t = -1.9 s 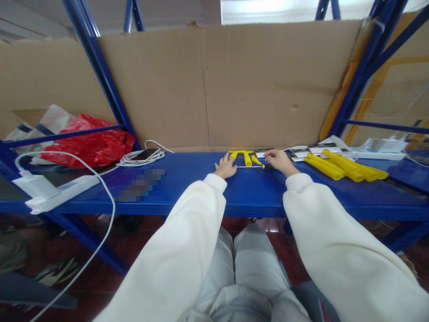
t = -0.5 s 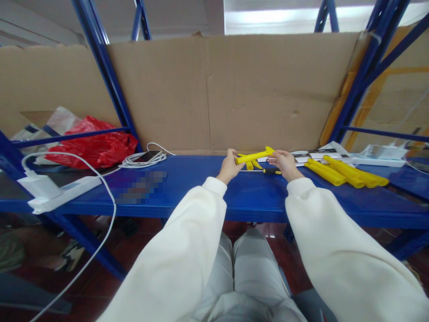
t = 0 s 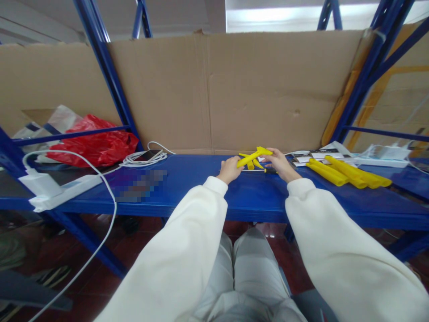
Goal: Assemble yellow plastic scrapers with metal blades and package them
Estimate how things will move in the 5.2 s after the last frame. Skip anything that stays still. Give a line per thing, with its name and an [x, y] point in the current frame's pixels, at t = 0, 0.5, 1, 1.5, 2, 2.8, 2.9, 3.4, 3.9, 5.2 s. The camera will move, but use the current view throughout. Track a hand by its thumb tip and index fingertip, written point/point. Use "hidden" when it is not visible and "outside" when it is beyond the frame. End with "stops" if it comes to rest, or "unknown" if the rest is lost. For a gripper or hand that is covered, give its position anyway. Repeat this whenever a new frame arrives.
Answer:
yellow plastic scraper handle: [251, 158] [238, 165] [233, 168] [229, 171] stops
black and yellow screwdriver: [263, 171] [263, 171] [263, 171] [263, 171] [261, 171] [259, 171] [259, 171] [277, 172] [292, 174] [289, 174]
right hand: [259, 155]/[263, 149] [254, 166]/[249, 157] [253, 170]/[246, 159] [257, 170]/[249, 163] unknown

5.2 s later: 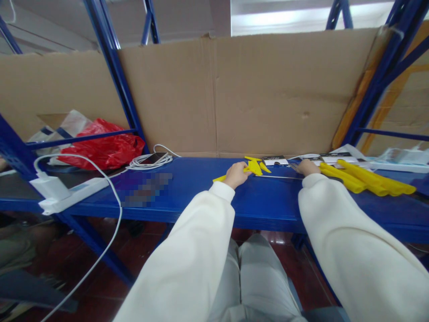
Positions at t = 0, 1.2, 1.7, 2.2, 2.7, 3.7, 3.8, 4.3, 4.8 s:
metal scraper blade: [295, 167] [261, 150] [249, 165] [254, 166] [255, 168] hidden hidden [247, 168] [248, 168]
left hand: [249, 172]/[249, 169] [245, 172]/[243, 168] [243, 171]/[243, 162] [246, 172]/[251, 165] [247, 173]/[253, 168] [255, 176]/[262, 171] [255, 176]/[263, 170] [244, 174]/[250, 168] [245, 173]/[250, 168]
right hand: [289, 167]/[298, 165] [269, 154]/[268, 156] [254, 169]/[257, 172] [254, 169]/[258, 171] [254, 172]/[260, 173] [257, 168]/[263, 169] [260, 167]/[264, 168] [265, 169]/[266, 169] [267, 169]/[267, 171]

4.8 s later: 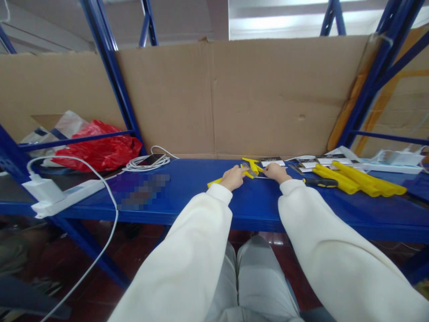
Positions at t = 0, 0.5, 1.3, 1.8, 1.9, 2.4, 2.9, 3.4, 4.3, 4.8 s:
small yellow clamp plate: hidden [264, 162] [266, 161] [256, 166] [253, 166] [251, 171] [252, 170] [252, 171] stops
right hand: [264, 170]/[264, 172] [271, 161]/[269, 164] [266, 158]/[268, 156] [246, 163]/[259, 166] [244, 165]/[256, 168] [244, 168]/[256, 171] [249, 166]/[256, 168] [250, 168]/[258, 169] [285, 168]/[282, 167] [279, 166]/[272, 162]

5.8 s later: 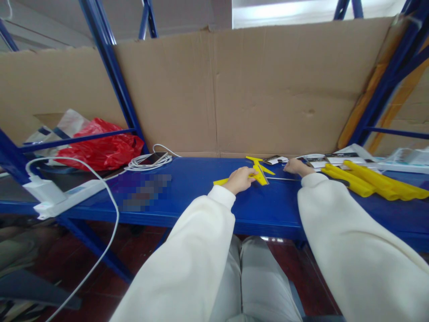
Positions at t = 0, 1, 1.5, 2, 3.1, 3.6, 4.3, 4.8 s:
yellow plastic scraper handle: [238, 180] [239, 179] [239, 178] [237, 177] [237, 177] [231, 177] [227, 180] [230, 177]
small yellow clamp plate: [260, 175] [261, 178] [261, 178] [259, 171] [258, 168] [249, 165] [244, 171] [248, 166]
left hand: [253, 179]/[257, 174] [254, 180]/[257, 176] [254, 180]/[258, 176] [250, 172]/[255, 167] [248, 173]/[251, 162] [239, 170]/[241, 163] [236, 175]/[237, 174] [240, 171]/[242, 167]
right hand: [282, 169]/[284, 168] [258, 169]/[258, 171] [258, 168]/[257, 169] [251, 164]/[256, 168] [255, 163]/[254, 166] [293, 171]/[290, 166] [294, 171]/[287, 166] [294, 170]/[289, 170]

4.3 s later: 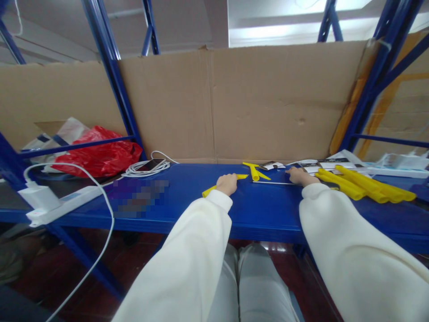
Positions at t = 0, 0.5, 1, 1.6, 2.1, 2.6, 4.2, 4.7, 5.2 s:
yellow plastic scraper handle: [225, 185] [228, 182] [230, 169] [236, 187] [236, 187] [236, 187] [233, 186] stops
black and yellow screwdriver: [296, 184] [296, 184] [296, 184] [296, 184] [296, 184] [296, 184] [296, 184] [293, 173] [288, 158]
small yellow clamp plate: [241, 176] [245, 172] [229, 147] [242, 168] [242, 169] [243, 168] [235, 170] stops
small metal screw: hidden hidden hidden hidden hidden [256, 168] [254, 184] [249, 182] [243, 180]
left hand: [233, 180]/[234, 180] [237, 176]/[239, 172] [232, 155]/[235, 155] [244, 176]/[245, 176] [244, 178]/[245, 177] [244, 177]/[246, 177] [239, 177]/[242, 176] [239, 179]/[240, 177] [238, 180]/[239, 178]
right hand: [290, 176]/[283, 172] [290, 175]/[285, 175] [286, 173]/[283, 173] [285, 177]/[282, 176] [285, 176]/[283, 178] [258, 168]/[257, 171] unknown

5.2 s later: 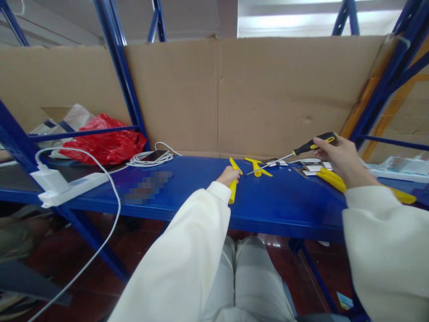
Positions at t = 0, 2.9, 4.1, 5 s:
black and yellow screwdriver: [292, 154] [289, 162] [284, 161] [283, 161]
small metal screw: [246, 174] [242, 171] [239, 171] [238, 170]
right hand: [310, 141]/[316, 139] [325, 153]/[317, 154] [321, 151]/[320, 153] [318, 148]/[321, 156]

